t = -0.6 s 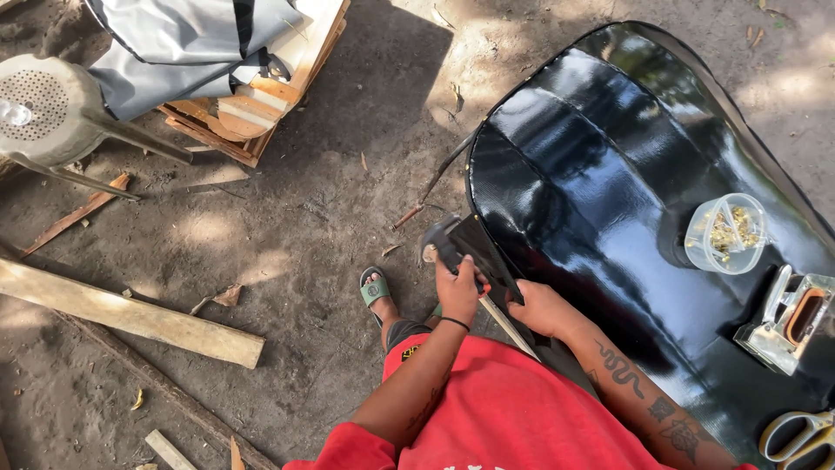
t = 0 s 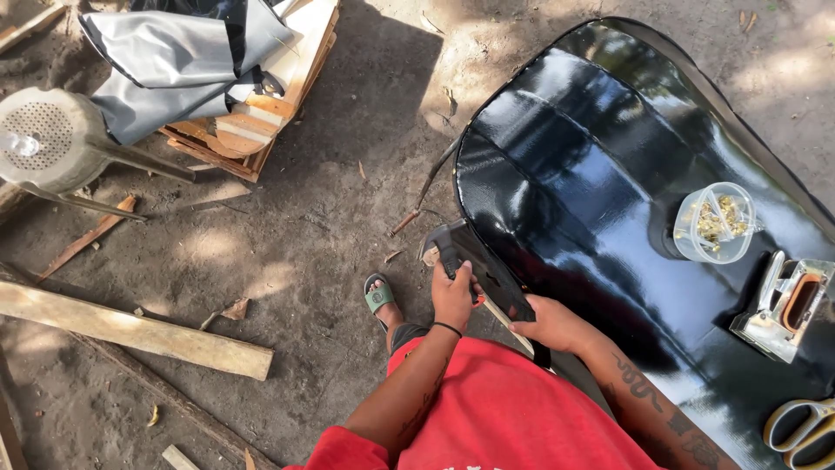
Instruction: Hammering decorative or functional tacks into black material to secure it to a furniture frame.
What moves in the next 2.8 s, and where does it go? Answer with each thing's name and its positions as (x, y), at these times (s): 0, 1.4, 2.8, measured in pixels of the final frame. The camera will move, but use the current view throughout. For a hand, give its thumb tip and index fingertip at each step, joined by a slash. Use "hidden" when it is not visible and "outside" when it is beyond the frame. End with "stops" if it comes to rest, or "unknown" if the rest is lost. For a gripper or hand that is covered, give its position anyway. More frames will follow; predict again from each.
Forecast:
claw hammer with black and orange handle: (453, 261) (522, 228) (580, 192)
yellow-handled scissors: (806, 432) outside (477, 239)
left hand: (466, 263)/(464, 266) (516, 253)/(513, 253) (449, 240)/(456, 230)
right hand: (506, 325)/(515, 318) (778, 422)/(796, 418) (482, 248)/(487, 263)

